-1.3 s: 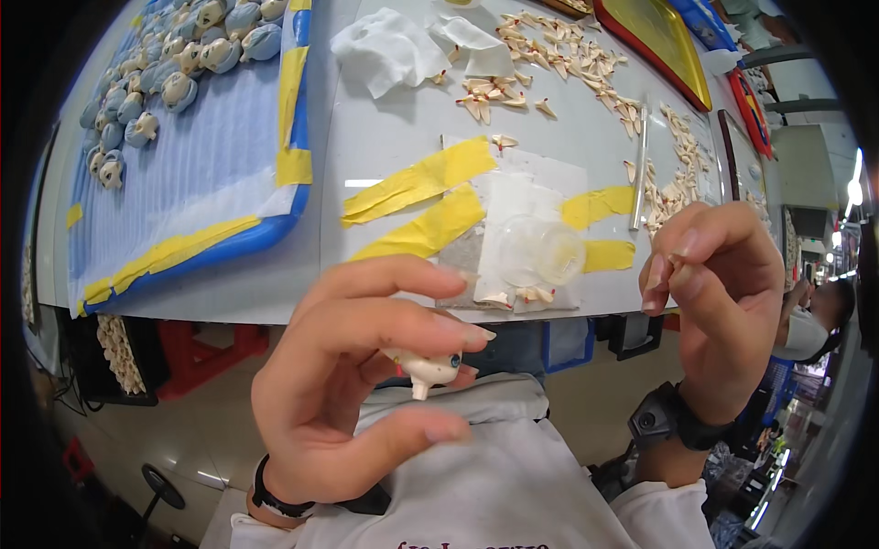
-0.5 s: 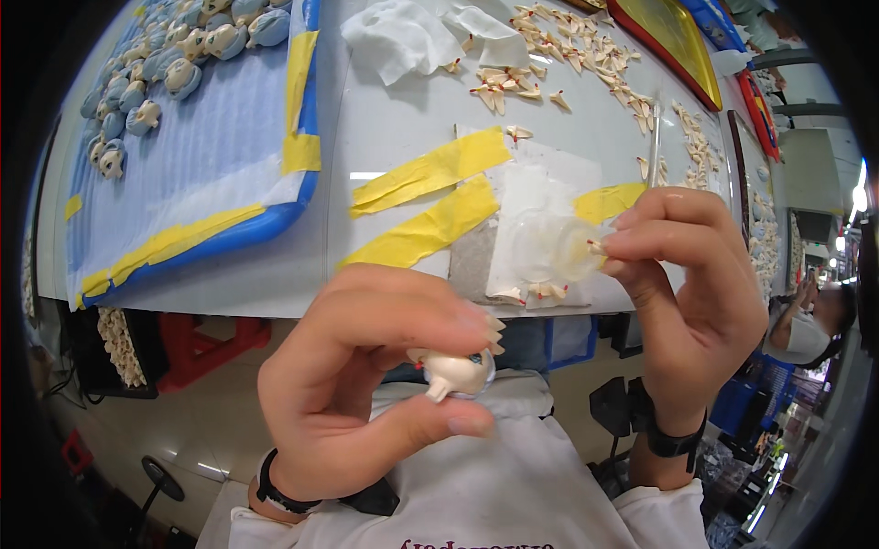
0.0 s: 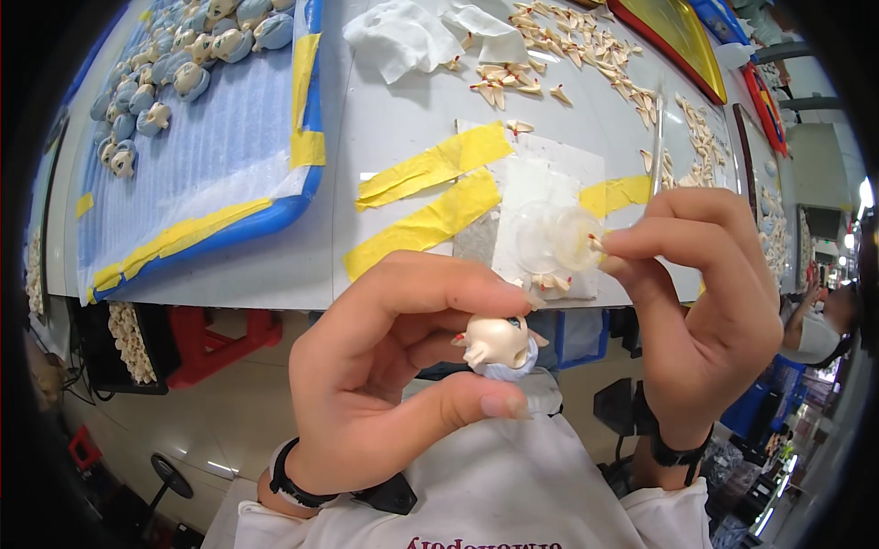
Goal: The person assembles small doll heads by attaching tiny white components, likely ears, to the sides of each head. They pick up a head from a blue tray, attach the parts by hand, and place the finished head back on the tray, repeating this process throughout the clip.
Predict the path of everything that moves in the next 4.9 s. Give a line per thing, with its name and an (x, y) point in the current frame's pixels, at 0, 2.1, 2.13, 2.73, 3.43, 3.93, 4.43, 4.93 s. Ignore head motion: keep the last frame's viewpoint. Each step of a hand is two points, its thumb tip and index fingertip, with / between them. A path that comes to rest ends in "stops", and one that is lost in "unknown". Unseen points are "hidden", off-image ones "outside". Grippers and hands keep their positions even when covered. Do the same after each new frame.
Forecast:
blue-haired doll head: (499, 346) hidden hidden (752, 256) hidden hidden hidden hidden
blue-haired doll head: hidden hidden hidden (136, 144) (418, 321) (494, 361) (528, 390) (501, 380)
tiny red-tipped doll ear: hidden hidden hidden hidden (591, 241) (626, 318) (550, 406) (522, 381)
left hand: (545, 435)/(487, 292) (189, 128)/(208, 74) (186, 125)/(203, 71) (131, 154)/(136, 128) (429, 389)/(402, 264) (521, 439)/(477, 296) (542, 444)/(529, 348) (507, 400)/(497, 325)
right hand: (624, 262)/(639, 244) (741, 262)/(744, 243) (737, 260)/(741, 244) (800, 264)/(800, 251) (628, 236)/(629, 219) (629, 302)/(661, 284) (554, 394)/(596, 395) (589, 324)/(606, 333)

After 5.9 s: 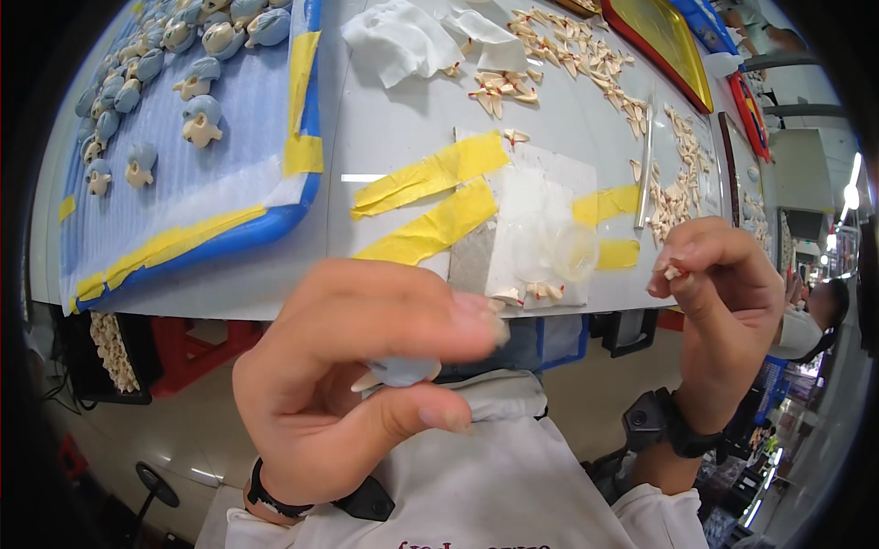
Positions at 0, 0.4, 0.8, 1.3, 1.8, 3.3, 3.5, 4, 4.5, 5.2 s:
blue-haired doll head: (726, 261) (726, 261) (726, 261) (726, 261) (726, 261) (726, 261) (720, 264) (729, 276) (744, 284) (742, 241)
blue-haired doll head: (401, 369) (464, 382) (475, 358) (501, 385) (504, 388) (756, 277) hidden hidden hidden hidden
tiny red-tipped doll ear: (673, 272) (610, 249) (579, 251) (628, 270) (575, 390) hidden hidden hidden hidden hidden
left hand: (499, 442)/(434, 321) (512, 438)/(499, 350) (509, 440)/(487, 392) (515, 442)/(482, 362) (537, 469)/(472, 313) (363, 330)/(352, 288) (304, 304)/(305, 265) (194, 280)/(197, 249) (164, 277)/(172, 249) (108, 279)/(115, 254)
right hand: (683, 271)/(689, 254) (633, 260)/(649, 246) (617, 257)/(633, 249) (636, 285)/(658, 277) (589, 389)/(617, 369) (752, 278)/(756, 259) (726, 273)/(731, 255) (748, 282)/(752, 265) (746, 282)/(749, 269) (745, 252)/(748, 230)

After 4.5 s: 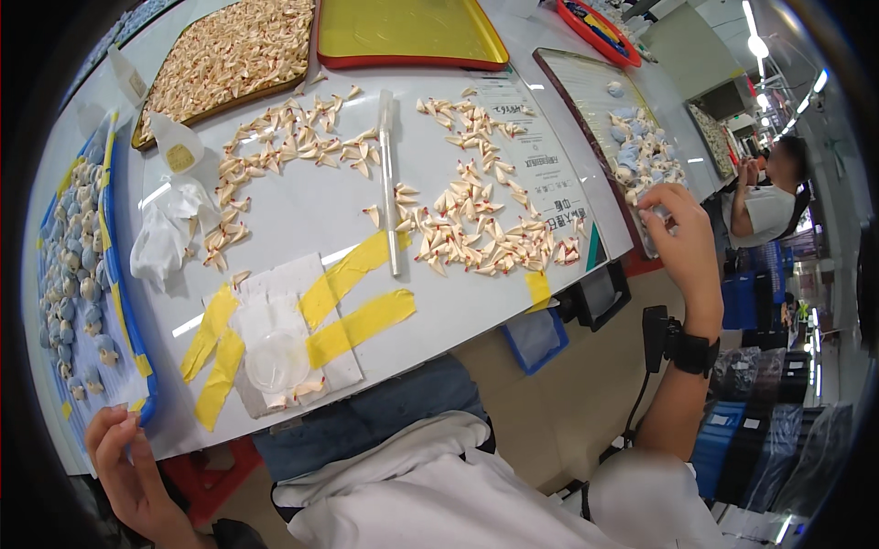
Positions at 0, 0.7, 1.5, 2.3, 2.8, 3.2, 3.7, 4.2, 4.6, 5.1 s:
blue-haired doll head: (652, 218) (624, 174) hidden hidden hidden hidden hidden hidden hidden hidden
blue-haired doll head: hidden hidden hidden hidden (78, 425) (143, 444) (266, 452) (252, 454) (272, 462) (265, 462)
left hand: (131, 441)/(127, 426) (107, 448)/(105, 434) unknown
right hand: (654, 215)/(652, 199) (634, 185)/(626, 158) (629, 161)/(615, 129) (592, 165)/(581, 138) (487, 166)/(493, 158) (505, 159)/(520, 151) (552, 152)/(536, 141) (568, 131)/(551, 119) (467, 279)/(470, 263) (423, 269)/(427, 231)

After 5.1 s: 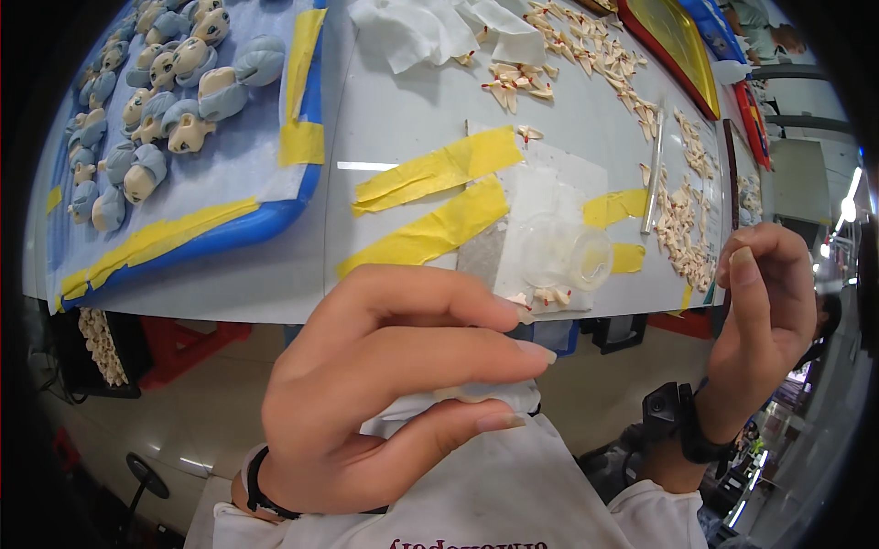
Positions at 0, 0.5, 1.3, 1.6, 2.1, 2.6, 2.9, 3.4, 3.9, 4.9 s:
blue-haired doll head: (490, 379) (471, 377) (520, 384) (535, 407) (438, 364) (469, 358) (420, 383) (482, 400) (489, 377) (527, 402)
tiny red-tipped doll ear: hidden (689, 265) (633, 413) (570, 421) (469, 391) (450, 386) (404, 419) (427, 397) (447, 378) (491, 407)
tiny red-tipped doll ear: hidden hidden hidden hidden hidden hidden (701, 190) (696, 310) (598, 255) (559, 396)
left hand: (492, 429)/(506, 371) (483, 416)/(484, 342) (530, 456)/(526, 340) (507, 438)/(525, 375) (499, 423)/(431, 316) (510, 427)/(437, 307) (476, 436)/(386, 315) (510, 445)/(511, 386) (529, 468)/(482, 336) (546, 457)/(515, 356)
right hand: (738, 258)/(743, 236) (694, 265)/(710, 245) (604, 396)/(659, 361) (560, 409)/(608, 411) (697, 204)/(714, 160) (636, 114)/(637, 101) (714, 208)/(711, 189) (705, 317)/(701, 284) (619, 262)/(645, 249) (549, 417)/(590, 392)

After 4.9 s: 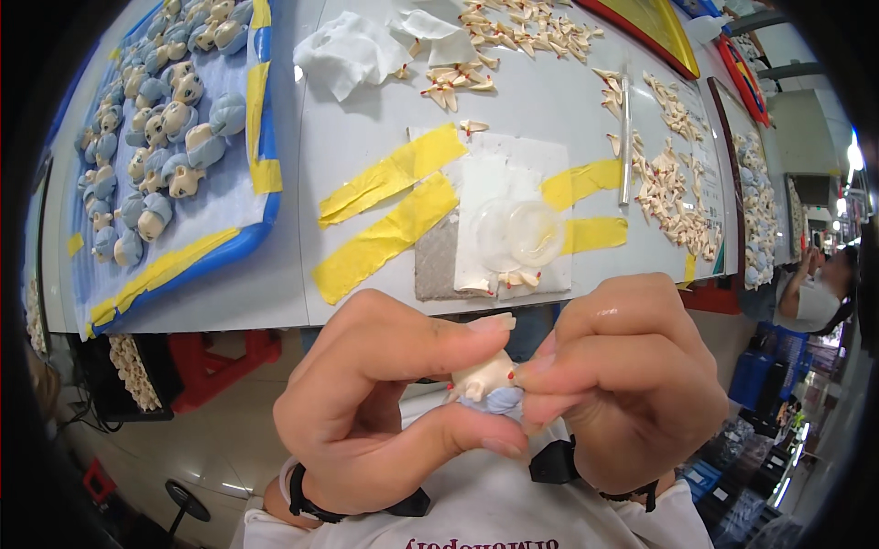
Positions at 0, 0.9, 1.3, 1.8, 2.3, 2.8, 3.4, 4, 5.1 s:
blue-haired doll head: (488, 383) (761, 233) hidden hidden hidden hidden hidden hidden hidden
blue-haired doll head: hidden hidden hidden (139, 194) (317, 336) (412, 351) (429, 349) (455, 343) (403, 337)
tiny red-tipped doll ear: hidden hidden hidden hidden hidden (728, 198) (585, 223) (538, 226) (428, 351)
left hand: (517, 440)/(469, 337) (114, 203)/(116, 150) (157, 194)/(154, 141) (136, 226)/(124, 162) (321, 384)/(301, 257) (460, 408)/(392, 294) (440, 403)/(415, 313) (469, 406)/(447, 302) (442, 386)/(375, 284)
right hand: (513, 397)/(549, 369) (760, 236)/(759, 217) (704, 208)/(706, 199) (705, 192)/(705, 183) (700, 185)/(702, 175) (741, 206)/(734, 177) (615, 228)/(617, 205) (568, 234)/(570, 207) (535, 90)/(520, 65)

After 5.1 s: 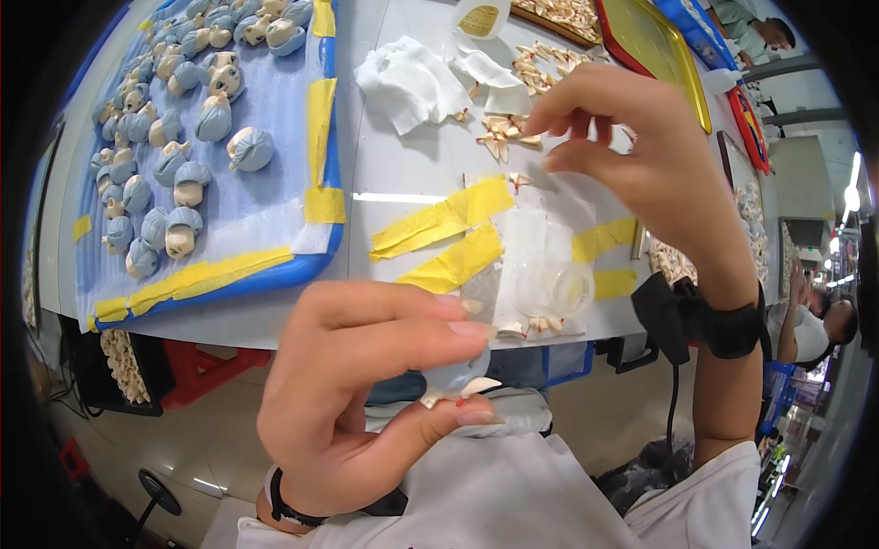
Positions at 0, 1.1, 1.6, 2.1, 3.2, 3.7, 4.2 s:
blue-haired doll head: (455, 375) (475, 401) (465, 406) (506, 399) (753, 282) hidden hidden
tiny red-tipped doll ear: (477, 388) (440, 413) (453, 406) (467, 398) hidden hidden hidden
tiny red-tipped doll ear: hidden (674, 300) (591, 290) (578, 404) hidden hidden hidden
left hand: (480, 417)/(438, 328) (527, 457)/(479, 376) (524, 479)/(483, 362) (547, 485)/(497, 343) (209, 272)/(178, 199) (138, 192)/(143, 135) (213, 217)/(210, 157)
right hand: (576, 149)/(568, 125) (675, 305)/(695, 286) (621, 293)/(628, 291) (583, 396)/(620, 382) (754, 280)/(753, 264) (740, 257)/(744, 238) (734, 239)/(732, 231)

